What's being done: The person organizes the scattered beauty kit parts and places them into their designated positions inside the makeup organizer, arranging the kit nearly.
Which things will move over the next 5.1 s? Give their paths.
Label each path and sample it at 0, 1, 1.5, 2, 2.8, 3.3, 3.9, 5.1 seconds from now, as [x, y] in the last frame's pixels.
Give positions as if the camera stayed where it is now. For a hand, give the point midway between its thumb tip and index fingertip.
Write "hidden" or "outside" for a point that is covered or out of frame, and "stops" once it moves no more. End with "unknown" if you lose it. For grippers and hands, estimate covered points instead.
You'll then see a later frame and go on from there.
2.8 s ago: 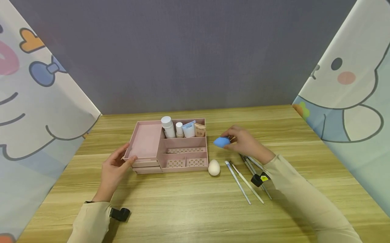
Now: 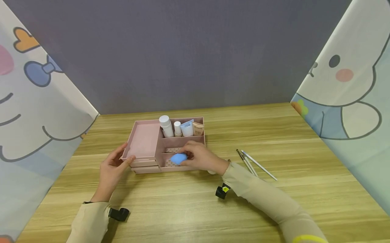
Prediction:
blue makeup sponge: [179, 159] [170, 161] stops
right hand: [177, 162] [168, 164] [168, 165] [169, 165] [177, 157] [193, 153] [209, 156] [212, 169]

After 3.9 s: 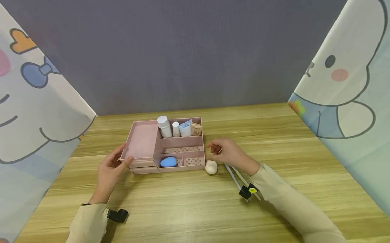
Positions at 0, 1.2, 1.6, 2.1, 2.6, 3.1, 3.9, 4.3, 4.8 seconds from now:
cream makeup sponge: [211, 167] [211, 166] [211, 167] [213, 165] [213, 161] [209, 157] [194, 156] [193, 158] [193, 160]
right hand: [207, 156] [210, 169] [212, 170] [214, 167] [215, 164] [210, 159] [196, 159] [194, 161] [194, 162]

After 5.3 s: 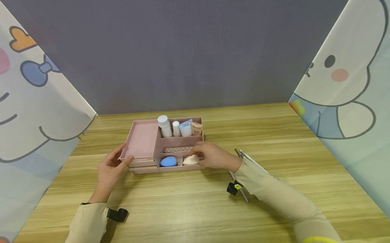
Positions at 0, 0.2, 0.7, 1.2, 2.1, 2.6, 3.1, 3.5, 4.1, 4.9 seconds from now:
white brush with pale blue tip: [257, 165] [257, 165] [257, 165] [257, 165] [257, 165] [258, 165] [258, 164] [257, 162] [246, 155] [225, 150]
right hand: [193, 160] [195, 161] [210, 151] [231, 147] [252, 161] [253, 162] [253, 162] [253, 159] [243, 150] [222, 143]

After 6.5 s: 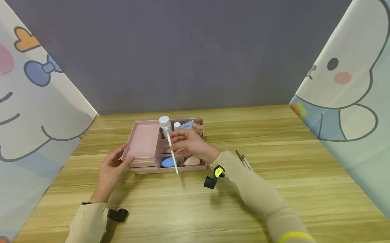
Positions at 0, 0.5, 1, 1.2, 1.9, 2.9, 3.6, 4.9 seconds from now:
white brush with pale blue tip: [172, 151] [155, 148] [143, 139] [140, 136] [139, 136] [133, 142] stops
right hand: [168, 143] [151, 139] [140, 130] [136, 128] [134, 131] [133, 132] [140, 139] [203, 144]

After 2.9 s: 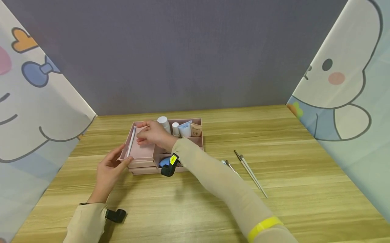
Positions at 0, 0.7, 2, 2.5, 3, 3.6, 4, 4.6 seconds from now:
right hand: [132, 133] [138, 139] [201, 144] [223, 147] [241, 154] [249, 167] stops

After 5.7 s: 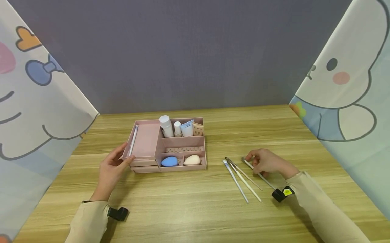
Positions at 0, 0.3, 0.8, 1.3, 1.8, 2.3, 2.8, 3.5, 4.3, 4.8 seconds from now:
beige brush with gray tip: [260, 175] [255, 171] [245, 167] [234, 163] [224, 159] [215, 155] [202, 150] [182, 146] [164, 140] [154, 135]
right hand: [253, 169] [249, 163] [239, 158] [229, 152] [220, 147] [211, 141] [199, 139] [179, 133] [162, 126] [152, 121]

